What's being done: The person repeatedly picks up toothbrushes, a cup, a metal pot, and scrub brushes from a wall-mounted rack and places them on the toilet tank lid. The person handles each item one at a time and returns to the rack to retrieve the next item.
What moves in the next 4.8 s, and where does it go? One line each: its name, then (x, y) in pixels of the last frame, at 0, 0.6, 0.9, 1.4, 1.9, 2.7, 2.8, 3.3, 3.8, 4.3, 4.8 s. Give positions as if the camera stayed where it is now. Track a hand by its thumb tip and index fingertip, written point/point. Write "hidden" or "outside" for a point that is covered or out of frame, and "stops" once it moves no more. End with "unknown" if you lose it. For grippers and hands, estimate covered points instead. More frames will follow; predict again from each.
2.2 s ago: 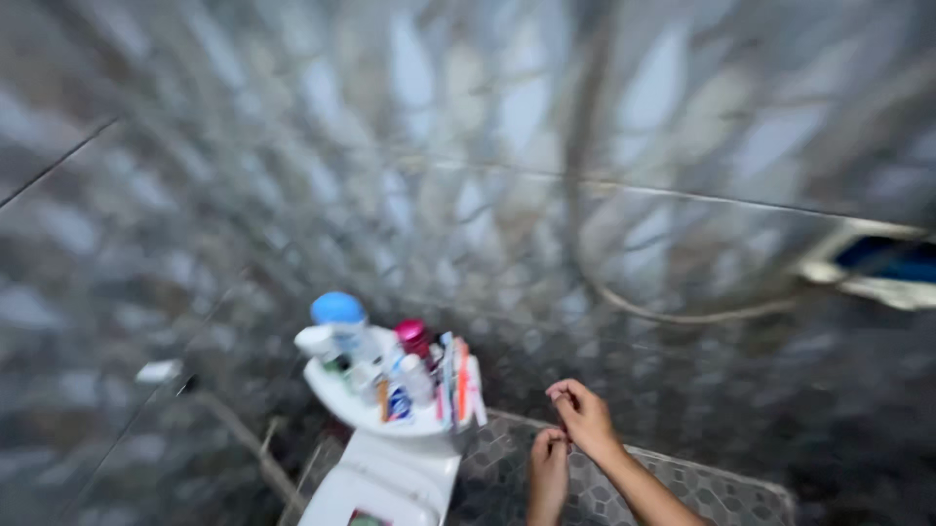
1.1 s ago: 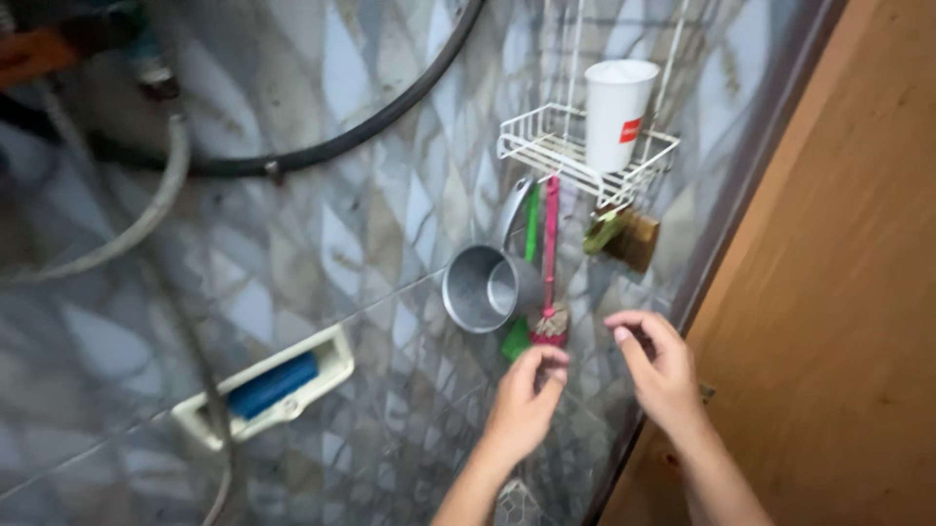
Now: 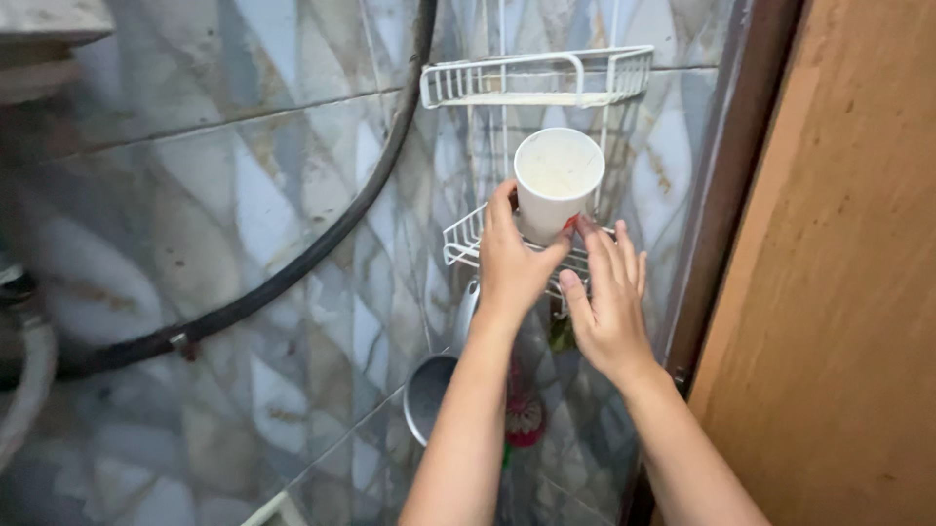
white paper cup: (557, 184) (414, 492) outside outside outside outside outside outside outside stops
left hand: (569, 228)/(518, 178) outside/(376, 489) outside outside outside outside outside outside outside outside outside
right hand: (565, 272)/(584, 223) (465, 509)/(458, 452) outside outside outside outside outside outside outside outside outside

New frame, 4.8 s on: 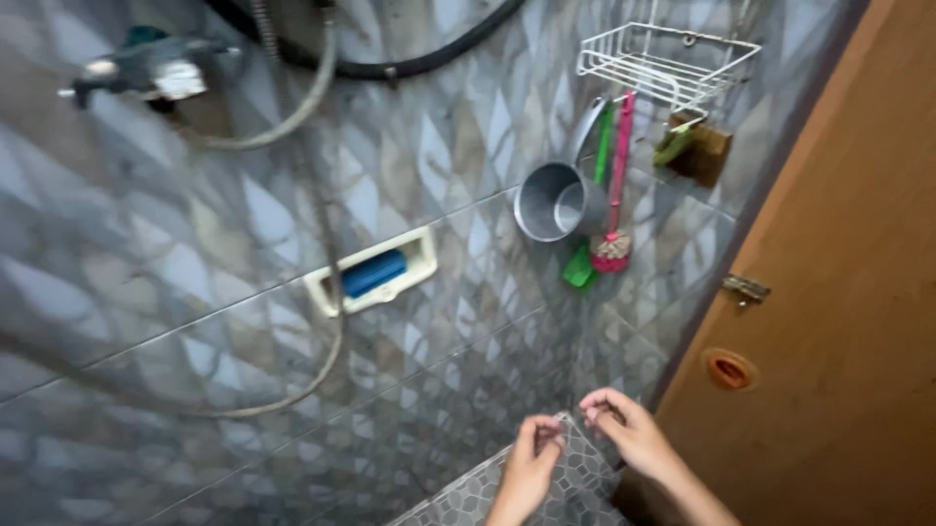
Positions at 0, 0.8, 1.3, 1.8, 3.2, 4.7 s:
gray water dipper pot: (556, 202) (564, 228) (557, 219) (532, 325) outside outside
left hand: (559, 439)/(554, 425) (547, 255)/(544, 250) (546, 253)/(530, 235) (506, 349)/(504, 332) outside outside
right hand: (591, 412)/(582, 407) (589, 242)/(607, 221) (582, 235)/(602, 197) (618, 274)/(604, 272) outside outside

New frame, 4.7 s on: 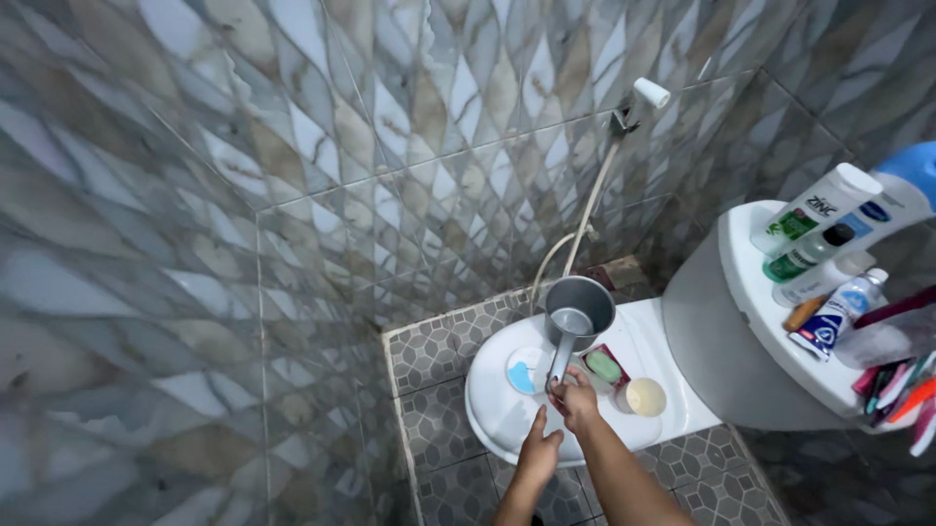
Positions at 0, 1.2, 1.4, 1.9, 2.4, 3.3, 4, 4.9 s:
gray water dipper pot: (579, 313) (560, 335) stops
left hand: (563, 428)/(543, 399) outside/(682, 490) outside outside unknown
right hand: (549, 379)/(560, 364) outside/(677, 522) outside outside unknown

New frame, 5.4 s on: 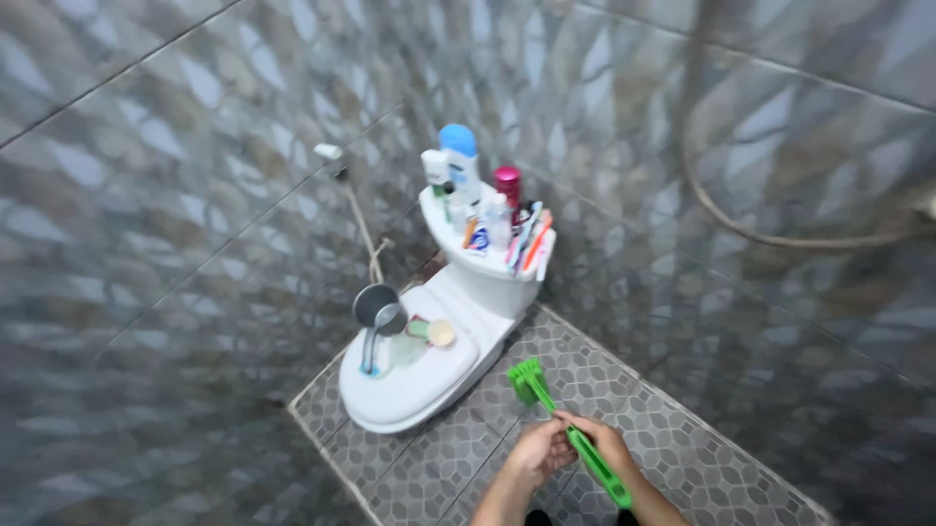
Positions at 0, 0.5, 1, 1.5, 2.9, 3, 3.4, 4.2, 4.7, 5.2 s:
long green scrub brush: (567, 428) (497, 361) (463, 312) (455, 308) (455, 320) stops
left hand: (563, 420)/(573, 423) (504, 365)/(499, 353) (485, 360)/(483, 355) (491, 371)/(485, 370) (504, 361)/(500, 353) (506, 355)/(502, 346) (517, 322)/(521, 310) (783, 383)/(801, 379) outside outside
right hand: (568, 431)/(552, 412) (541, 412)/(533, 418) (498, 348)/(497, 345) (479, 343)/(481, 328) (497, 363)/(501, 335) (504, 362)/(510, 333) (567, 335)/(574, 313) outside/(932, 476) outside outside

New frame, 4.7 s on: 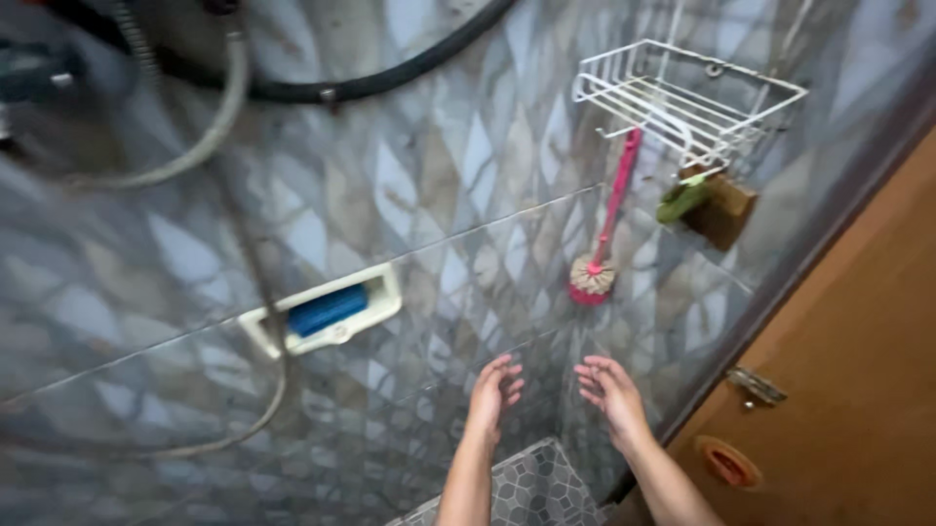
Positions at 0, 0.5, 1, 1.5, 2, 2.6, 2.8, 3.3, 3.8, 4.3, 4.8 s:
pink toilet brush: (611, 215) (611, 215) (618, 232) (604, 234) (571, 257) (456, 416) (422, 477) outside outside outside outside
left hand: (503, 369)/(509, 357) (576, 274)/(580, 267) (604, 260)/(604, 244) (597, 264)/(603, 255) (532, 284)/(539, 282) (450, 415)/(468, 422) (421, 468)/(430, 472) outside outside outside outside
right hand: (599, 370)/(587, 360) (610, 296)/(609, 291) (605, 271)/(608, 257) (596, 279)/(596, 260) (552, 297)/(557, 288) (470, 412)/(459, 410) (430, 478)/(414, 465) outside outside outside outside

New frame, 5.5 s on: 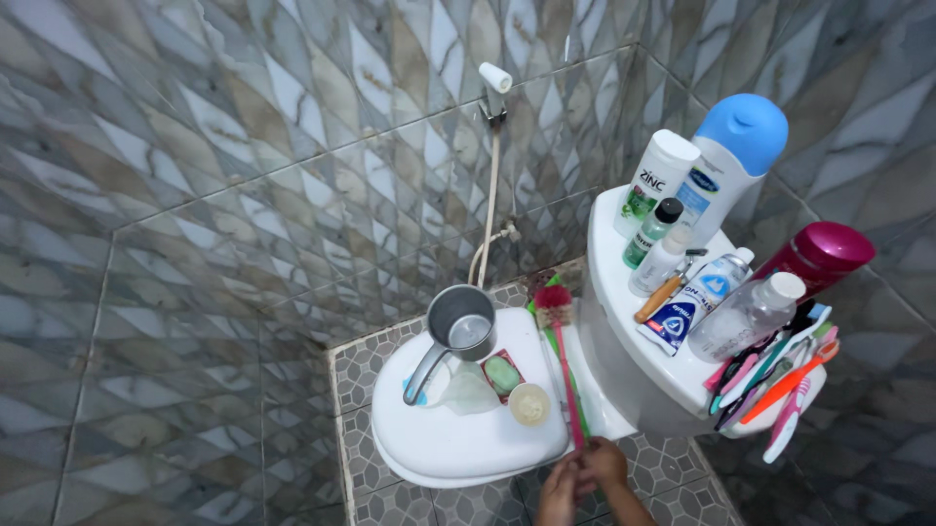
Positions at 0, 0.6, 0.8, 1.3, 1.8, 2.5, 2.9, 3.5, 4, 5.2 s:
left hand: (573, 451)/(582, 438) (565, 457)/(581, 444) (556, 459)/(571, 443) (624, 499)/(647, 472) outside unknown
right hand: (575, 436)/(586, 428) (588, 462)/(589, 452) (610, 478)/(602, 463) outside outside unknown

